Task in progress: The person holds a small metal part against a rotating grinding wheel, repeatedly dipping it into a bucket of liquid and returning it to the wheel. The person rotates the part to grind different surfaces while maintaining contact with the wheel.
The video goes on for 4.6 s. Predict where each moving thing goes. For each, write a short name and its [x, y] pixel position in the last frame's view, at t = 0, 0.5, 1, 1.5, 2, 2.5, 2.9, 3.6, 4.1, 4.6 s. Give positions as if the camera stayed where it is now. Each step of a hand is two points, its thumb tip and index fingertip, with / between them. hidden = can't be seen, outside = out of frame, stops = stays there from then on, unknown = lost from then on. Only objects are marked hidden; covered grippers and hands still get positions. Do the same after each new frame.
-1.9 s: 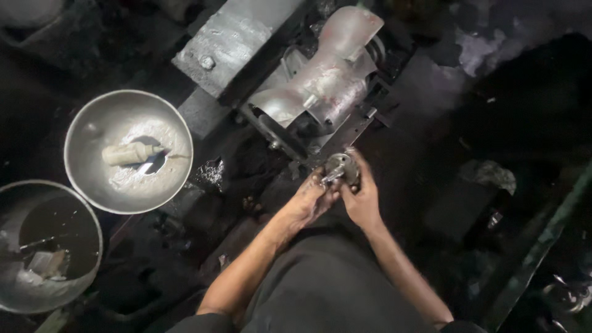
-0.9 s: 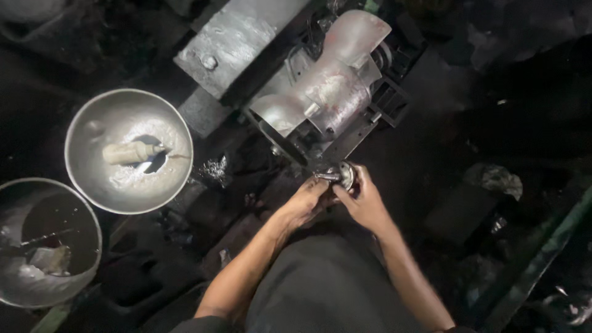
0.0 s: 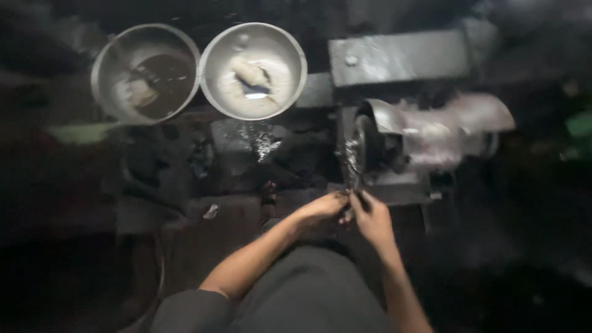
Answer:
metal disc with shaft: [350, 202] [298, 202] [205, 154] [105, 101] [155, 63] [177, 72] [171, 74] [167, 70] [176, 79] [169, 75]
dark-handled paintbrush: [130, 83] [130, 83] [130, 83] [147, 38] [125, 36] [168, 20] [157, 8] [153, 59] [163, 21] [166, 49]
left hand: [352, 194]/[355, 207] [296, 186]/[306, 194] [188, 147]/[209, 144] [86, 95]/[108, 84] [134, 52]/[153, 49] [154, 51]/[177, 52] [147, 52]/[172, 49] [143, 60]/[167, 45] [161, 53]/[177, 54] [150, 57]/[168, 52]
right hand: [352, 195]/[350, 194] [299, 200]/[296, 188] [203, 118]/[207, 113] [148, 53]/[164, 41] [118, 43]/[122, 38] [176, 32]/[171, 26] [169, 24]/[158, 14] [161, 77]/[149, 61] [176, 33]/[170, 26] [182, 60]/[169, 48]

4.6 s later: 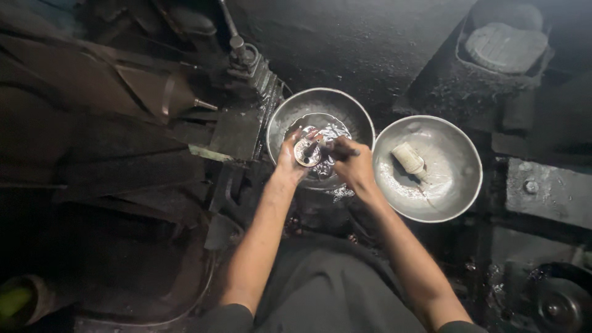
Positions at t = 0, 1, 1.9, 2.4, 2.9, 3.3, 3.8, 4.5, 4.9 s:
metal disc with shaft: [307, 152] [310, 152] [311, 150] [315, 149] [317, 156] [320, 161] [319, 160] [296, 149] [296, 148]
dark-handled paintbrush: [335, 148] [348, 162] [347, 139] [340, 157] [377, 150] [381, 145] [355, 152] [338, 172] [321, 176]
left hand: [298, 131]/[315, 131] [296, 130]/[321, 130] [297, 122]/[329, 130] [300, 133]/[318, 133] [314, 134]/[329, 134] [321, 141]/[329, 141] [318, 142]/[324, 142] [304, 156]/[303, 142] [300, 157]/[302, 147]
right hand: [342, 160]/[334, 144] [349, 166]/[344, 158] [342, 149]/[343, 141] [331, 162]/[331, 154] [370, 159]/[372, 152] [368, 145]/[376, 141] [341, 161]/[347, 155] [334, 180]/[338, 157] [347, 186]/[353, 163]

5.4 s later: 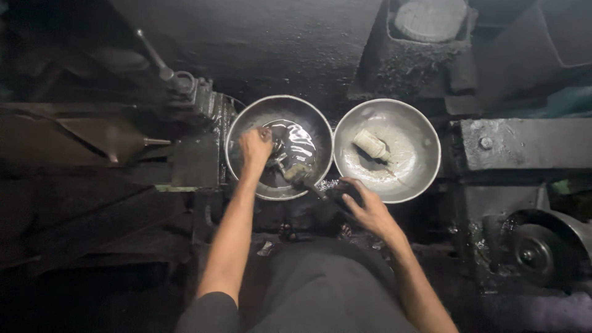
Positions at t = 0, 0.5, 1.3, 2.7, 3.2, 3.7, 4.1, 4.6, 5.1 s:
metal disc with shaft and hollow pin: [268, 137] [246, 93] [276, 150] [280, 144] [281, 129] [289, 144] [282, 137] [279, 149] [251, 145]
left hand: [270, 129]/[267, 133] [213, 112]/[220, 102] [248, 161]/[253, 156] [261, 159]/[269, 156] [258, 151]/[266, 143] [286, 156]/[291, 155] [278, 156]/[280, 153] [279, 153]/[286, 157] [246, 153]/[261, 158]
right hand: [345, 198]/[344, 180] [345, 197]/[342, 183] [336, 190]/[330, 179] [296, 154]/[298, 141] [288, 144]/[287, 120] [293, 145]/[291, 129] [301, 160]/[295, 134] [337, 180]/[338, 162] [330, 196]/[327, 184]

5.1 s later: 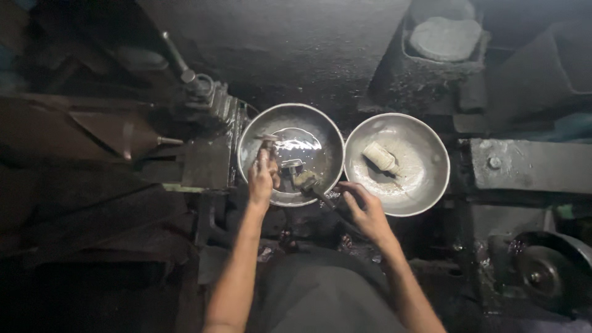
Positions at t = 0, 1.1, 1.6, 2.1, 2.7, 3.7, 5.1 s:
metal disc with shaft and hollow pin: [267, 142] [269, 109] [389, 249] outside outside [480, 315] [487, 310]
left hand: [262, 150]/[276, 155] [268, 133]/[275, 129] [381, 262]/[390, 256] outside [479, 328]/[486, 321] [476, 322]/[480, 316] [486, 309]/[493, 309]
right hand: [345, 194]/[341, 182] [358, 223]/[358, 209] [418, 268]/[413, 254] outside/[519, 331] outside/[512, 327] [477, 321]/[471, 320] [482, 312]/[471, 301]

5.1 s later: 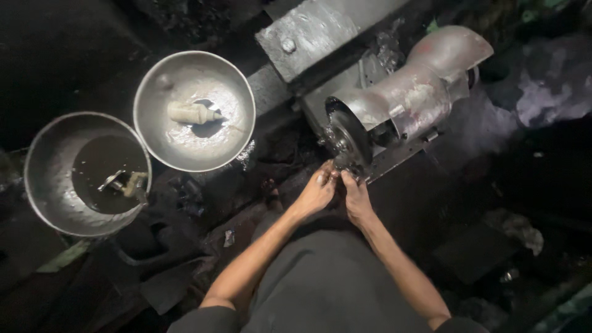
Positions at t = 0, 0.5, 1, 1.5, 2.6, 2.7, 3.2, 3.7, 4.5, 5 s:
metal disc with shaft and hollow pin: [344, 169] [346, 175] [350, 171] [355, 170] [349, 175] [347, 171] [357, 175] [381, 195] [352, 173] [359, 178]
left hand: [337, 172]/[345, 166] [335, 185]/[337, 173] [337, 169]/[345, 162] [345, 172]/[351, 169] [337, 183]/[341, 169] [337, 179]/[341, 168] [347, 178]/[352, 178] [361, 201]/[374, 187] [345, 179]/[355, 171] [347, 194]/[353, 175]
right hand: [344, 174]/[337, 168] [341, 186]/[334, 177] [345, 172]/[339, 165] [350, 173]/[345, 169] [347, 181]/[339, 176] [343, 178]/[337, 172] [352, 177]/[349, 172] [368, 213]/[376, 189] [349, 183]/[349, 171] [354, 190]/[354, 180]

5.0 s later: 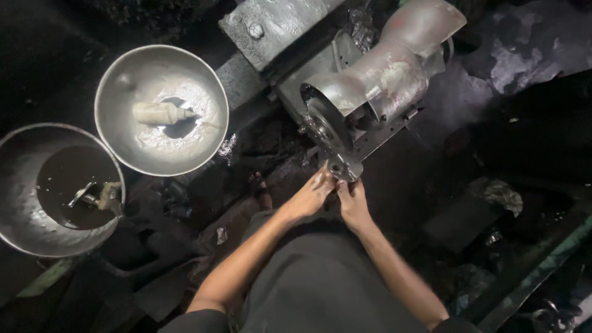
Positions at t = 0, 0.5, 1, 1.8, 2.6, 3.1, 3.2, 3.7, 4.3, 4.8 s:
metal disc with shaft and hollow pin: [344, 168] [344, 161] [350, 164] [344, 162] [340, 161] [351, 164] [350, 161] [343, 160] [320, 192] [349, 171]
left hand: [334, 186]/[338, 167] [331, 160]/[340, 158] [343, 175]/[348, 167] [338, 166]/[338, 167] [333, 171]/[332, 166] [340, 170]/[340, 161] [342, 168]/[341, 159] [334, 171]/[328, 158] [309, 211]/[301, 179] [328, 172]/[336, 170]
right hand: [341, 181]/[340, 171] [343, 168]/[337, 158] [350, 177]/[347, 167] [352, 162]/[340, 162] [349, 162]/[337, 161] [356, 164]/[344, 161] [356, 164]/[343, 159] [351, 162]/[338, 159] [333, 177]/[316, 179] [354, 177]/[349, 165]

